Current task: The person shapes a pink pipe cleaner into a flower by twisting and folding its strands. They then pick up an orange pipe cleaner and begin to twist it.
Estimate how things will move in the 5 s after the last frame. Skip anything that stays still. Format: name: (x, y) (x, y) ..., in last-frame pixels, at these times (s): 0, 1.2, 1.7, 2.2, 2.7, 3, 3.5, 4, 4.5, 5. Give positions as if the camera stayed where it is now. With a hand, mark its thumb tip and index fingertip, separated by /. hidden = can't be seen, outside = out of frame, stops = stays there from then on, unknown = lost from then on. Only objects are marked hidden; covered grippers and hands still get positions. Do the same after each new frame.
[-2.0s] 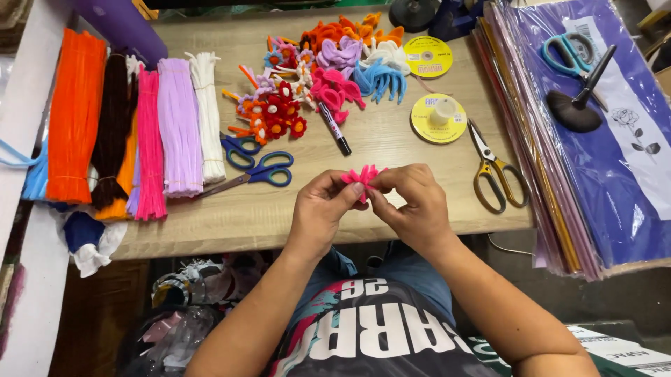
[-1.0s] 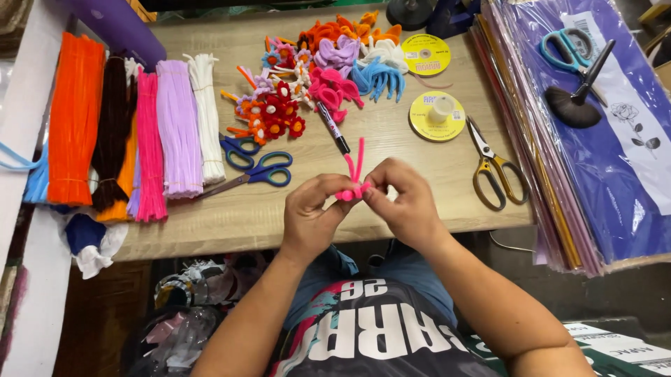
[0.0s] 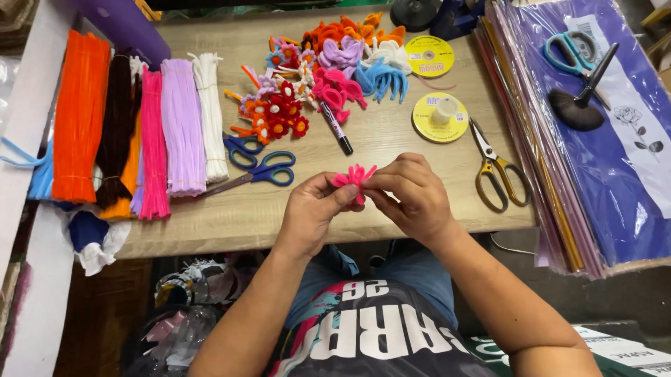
left hand: (358, 186)/(353, 182) (375, 189)/(369, 181) (371, 185)/(367, 179) (355, 179)/(352, 174) (355, 174)/(352, 171) (363, 176)/(361, 176) (361, 181)/(354, 175) (360, 178)/(355, 173) (367, 190)/(367, 180) (369, 189)/(364, 180)
right hand: (363, 186)/(362, 183) (373, 186)/(376, 185) (371, 177)/(369, 183) (365, 186)/(364, 172) (366, 192)/(371, 179) (364, 185)/(368, 179) (364, 184)/(369, 177) (364, 181)/(371, 177) stops

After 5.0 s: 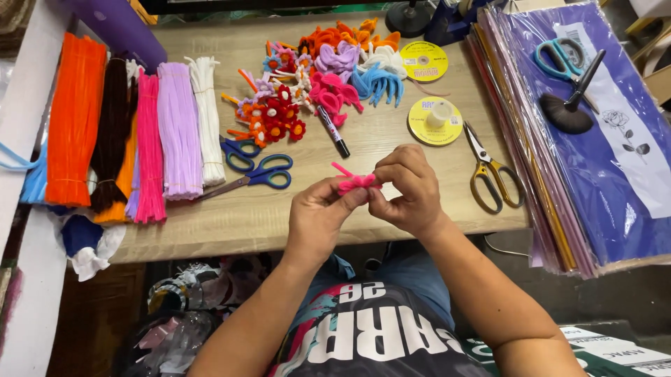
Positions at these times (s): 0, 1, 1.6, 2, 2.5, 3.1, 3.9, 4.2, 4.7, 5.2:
left hand: (368, 190)/(363, 182) (347, 176)/(348, 173) (356, 178)/(358, 175) (355, 183)/(353, 177) (362, 181)/(359, 171) (347, 175)/(346, 169) (350, 174)/(348, 171) (357, 186)/(355, 180) (364, 197)/(356, 190) (354, 188)/(353, 182)
right hand: (364, 183)/(372, 182) (370, 179)/(373, 170) (360, 182)/(366, 179) (360, 184)/(365, 181) (363, 180)/(370, 181) (365, 182)/(365, 166) (357, 190)/(361, 180) (362, 187)/(364, 186) (360, 192)/(364, 192) (360, 184)/(357, 191)

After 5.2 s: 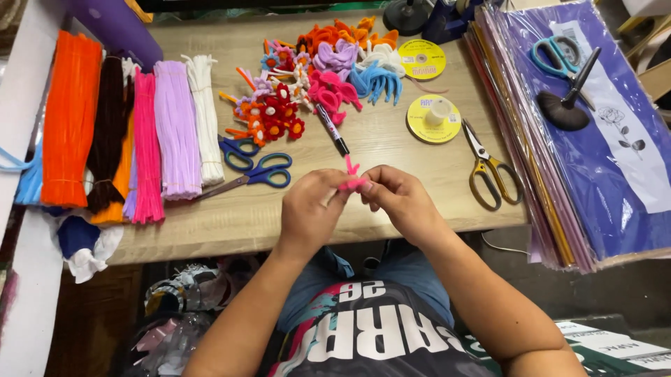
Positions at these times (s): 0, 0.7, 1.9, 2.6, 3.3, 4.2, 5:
left hand: (357, 185)/(356, 179) (364, 191)/(365, 184) (356, 182)/(357, 175) (368, 185)/(362, 175) (348, 174)/(344, 167) (363, 184)/(356, 180) (355, 180)/(349, 174)

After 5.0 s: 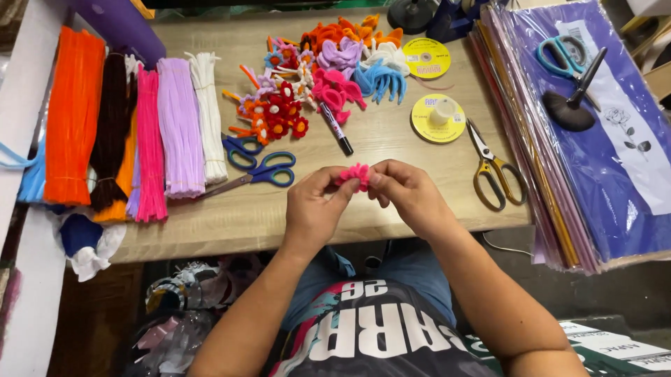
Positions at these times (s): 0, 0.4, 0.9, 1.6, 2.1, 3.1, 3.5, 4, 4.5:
pink pipe cleaner flower: (356, 176) (356, 176) (366, 181) (376, 193) (370, 177) (364, 180) (363, 178) (369, 182) (368, 185)
left hand: (359, 181)/(353, 175) (356, 181)/(352, 176) (353, 176)/(357, 174) (373, 184)/(386, 184) (370, 182)/(377, 174) (365, 185)/(372, 169) (368, 183)/(369, 165) (370, 186)/(368, 171) (374, 196)/(374, 185)
right hand: (368, 174)/(362, 182) (370, 177)/(371, 178) (387, 165)/(372, 154) (374, 204)/(363, 187) (377, 183)/(386, 180) (370, 180)/(372, 180) (377, 177)/(380, 175) (381, 179)/(383, 167) (377, 184)/(381, 180)

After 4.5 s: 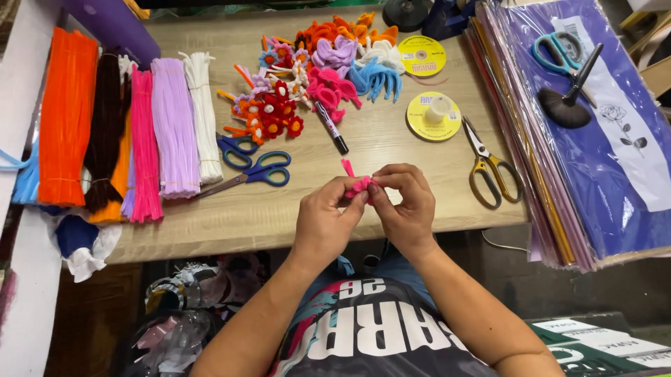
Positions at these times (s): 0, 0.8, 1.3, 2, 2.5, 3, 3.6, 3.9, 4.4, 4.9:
left hand: (367, 195)/(367, 184) (363, 191)/(365, 183) (357, 187)/(362, 177) (362, 188)/(362, 176) (358, 188)/(364, 174) (353, 191)/(358, 175) (360, 195)/(359, 186) (354, 194)/(358, 180) stops
right hand: (369, 184)/(374, 179) (366, 182)/(369, 174) (362, 180)/(365, 168) (365, 181)/(373, 161) (364, 181)/(368, 177) (361, 183)/(369, 171) (362, 186)/(366, 182) (359, 186)/(365, 173) (361, 185)/(362, 184) (357, 187)/(356, 174)

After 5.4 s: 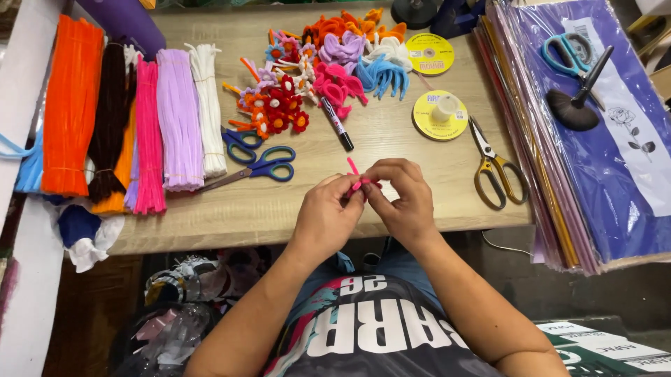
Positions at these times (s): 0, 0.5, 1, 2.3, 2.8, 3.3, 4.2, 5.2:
left hand: (361, 192)/(369, 179) (356, 194)/(362, 181) (355, 192)/(362, 185) (355, 182)/(362, 179) (354, 176)/(356, 179) (352, 171)/(364, 173) (353, 177)/(357, 163) (356, 185)/(363, 166)
right hand: (365, 181)/(366, 176) (362, 182)/(364, 178) (362, 183)/(362, 173) (392, 164)/(374, 163) (363, 182)/(367, 185) (374, 175)/(374, 176) (364, 180)/(367, 165) (369, 176)/(371, 160)

